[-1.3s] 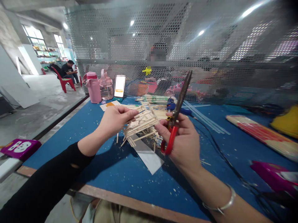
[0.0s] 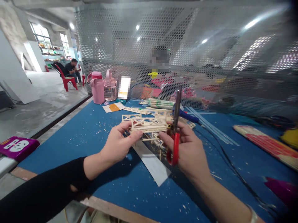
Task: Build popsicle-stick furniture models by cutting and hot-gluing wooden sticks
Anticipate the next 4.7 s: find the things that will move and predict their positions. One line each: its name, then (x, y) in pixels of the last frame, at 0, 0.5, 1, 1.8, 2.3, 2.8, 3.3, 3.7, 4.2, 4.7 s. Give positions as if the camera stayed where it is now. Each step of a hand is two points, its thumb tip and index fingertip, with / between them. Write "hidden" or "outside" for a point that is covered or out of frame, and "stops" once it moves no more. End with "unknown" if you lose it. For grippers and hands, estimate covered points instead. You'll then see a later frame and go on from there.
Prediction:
wooden stick furniture model: (151, 129) (153, 128) (155, 138) (146, 135) (138, 129) (138, 130) (138, 130) (138, 124) (155, 124) (144, 117)
scissors with red and yellow handles: (174, 130) (175, 138) (195, 128) (170, 131) (178, 130) (178, 132) (175, 133) (169, 130) (185, 99) (192, 123)
left hand: (144, 130)/(145, 124) (144, 135)/(147, 131) (144, 138)/(147, 139) (146, 136)/(138, 132) (141, 131)/(132, 133) (141, 132)/(132, 134) (141, 132)/(132, 134) (137, 126)/(130, 129) (132, 135)/(130, 144) (143, 129)/(143, 122)
right hand: (158, 133)/(167, 122) (181, 139)/(167, 128) (177, 133)/(180, 117) (151, 138)/(158, 127) (181, 134)/(174, 122) (182, 132)/(170, 123) (180, 134)/(168, 128) (156, 132)/(158, 130) (167, 107)/(172, 99) (176, 123)/(182, 108)

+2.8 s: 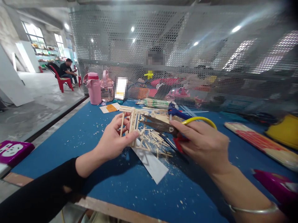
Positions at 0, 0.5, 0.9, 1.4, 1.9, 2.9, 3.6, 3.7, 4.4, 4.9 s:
wooden stick furniture model: (135, 129) (136, 129) (136, 123) (151, 123) (141, 117) (138, 124) (138, 124) (138, 124) (134, 122) (131, 121)
scissors with red and yellow handles: (173, 130) (172, 132) (165, 127) (182, 96) (190, 119) (153, 136) (151, 137) (153, 137) (165, 130) (170, 135)
left hand: (138, 131)/(130, 133) (139, 132)/(130, 133) (134, 125)/(128, 129) (129, 134)/(128, 144) (141, 128)/(140, 121) (138, 130)/(139, 128) (136, 130)/(137, 126) (136, 130)/(138, 127) (131, 125)/(133, 119) (130, 124)/(130, 119)
right hand: (177, 130)/(166, 122) (176, 132)/(165, 126) (153, 131)/(154, 128) (163, 106)/(167, 99) (171, 121)/(177, 107) (164, 139)/(157, 130) (163, 142)/(152, 133) (165, 144)/(152, 133) (166, 132)/(166, 125) (171, 136)/(172, 137)

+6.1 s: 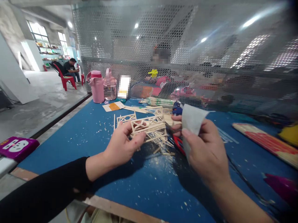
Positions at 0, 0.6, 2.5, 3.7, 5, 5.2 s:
wooden stick furniture model: (149, 128) (147, 128) (147, 125) (148, 133) (148, 138) (148, 138)
gray sandpaper strip with printed orange backing: (191, 127) (173, 133) (236, 118) (155, 132) (158, 134) (158, 134)
left hand: (145, 133)/(147, 128) (142, 131)/(146, 128) (142, 132)/(144, 133) (150, 138)/(146, 142) (154, 143)/(152, 145) (153, 142)/(152, 143)
right hand: (181, 128)/(179, 124) (163, 136)/(166, 128) (214, 123)/(213, 118) (152, 146)/(147, 127) (155, 139)/(148, 130) (155, 140)/(147, 130)

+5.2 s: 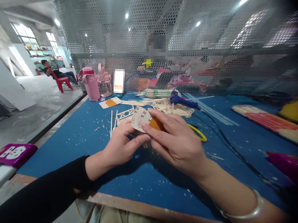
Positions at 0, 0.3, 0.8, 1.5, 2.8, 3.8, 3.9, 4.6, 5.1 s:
wooden stick furniture model: (145, 130) (147, 127) (146, 128) (145, 128) (145, 127) (141, 126) (141, 126) (138, 127) (139, 128)
gray sandpaper strip with printed orange backing: (149, 122) (154, 114) (152, 117) (150, 117) (151, 116) (164, 115) (164, 114) (160, 111) (156, 113)
left hand: (151, 133)/(150, 134) (152, 134)/(148, 138) (150, 132)/(148, 135) (150, 131)/(149, 132) (150, 130)/(149, 133) (135, 113)/(136, 121) (140, 118)/(140, 119) (149, 130)/(154, 128) (158, 135)/(161, 127)
right hand: (153, 131)/(144, 121) (152, 129)/(145, 119) (152, 130)/(142, 119) (150, 130)/(142, 120) (150, 129)/(141, 119) (162, 121)/(159, 105) (161, 122)/(160, 105) (154, 129)/(148, 117) (153, 131)/(144, 120)

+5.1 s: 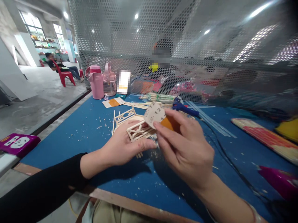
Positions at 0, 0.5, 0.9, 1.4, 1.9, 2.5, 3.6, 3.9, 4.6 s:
wooden stick furniture model: (143, 132) (146, 127) (160, 131) (145, 117) (141, 113) (138, 112) (141, 112) (140, 111) (151, 124)
gray sandpaper strip with printed orange backing: (161, 120) (180, 122) (189, 121) (198, 115) (160, 125) (153, 123) (155, 125) (154, 125) hidden
left hand: (162, 141)/(165, 133) (151, 132)/(158, 120) (152, 133)/(154, 122) (147, 125)/(142, 120) (146, 126)/(142, 113) (152, 130)/(147, 118) (152, 133)/(150, 120) (151, 132)/(147, 117) (147, 129)/(151, 123)
right hand: (156, 136)/(149, 124) (176, 118)/(170, 110) (189, 116)/(182, 108) (190, 121)/(189, 109) (157, 136)/(152, 129) (150, 136)/(146, 128) (154, 139)/(149, 131) (154, 139)/(148, 132) unknown

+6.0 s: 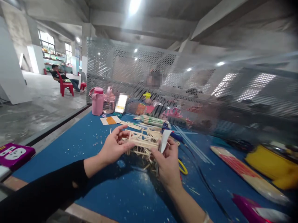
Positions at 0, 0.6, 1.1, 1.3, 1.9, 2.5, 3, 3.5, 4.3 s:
wooden stick furniture model: (143, 144) (140, 146) (130, 153) (130, 155) (129, 155) (129, 153) (130, 153) (129, 156) (141, 151)
gray sandpaper strip with printed orange backing: (164, 141) (160, 148) (136, 147) (138, 148) (140, 149) (140, 147) (139, 147) (138, 151) (161, 140)
left hand: (135, 145)/(129, 125) (138, 162)/(138, 136) (138, 162)/(143, 153) (137, 162)/(142, 152) (138, 163)/(144, 154) (137, 161)/(143, 152) (138, 162)/(145, 154) (138, 163)/(147, 153) (136, 140)/(140, 147)
right hand: (151, 145)/(162, 138) (153, 145)/(157, 138) (135, 162)/(133, 148) (138, 158)/(134, 148) (140, 159)/(133, 149) (139, 159)/(132, 151) (139, 160)/(131, 151) (141, 158)/(134, 151) (157, 147)/(154, 138)

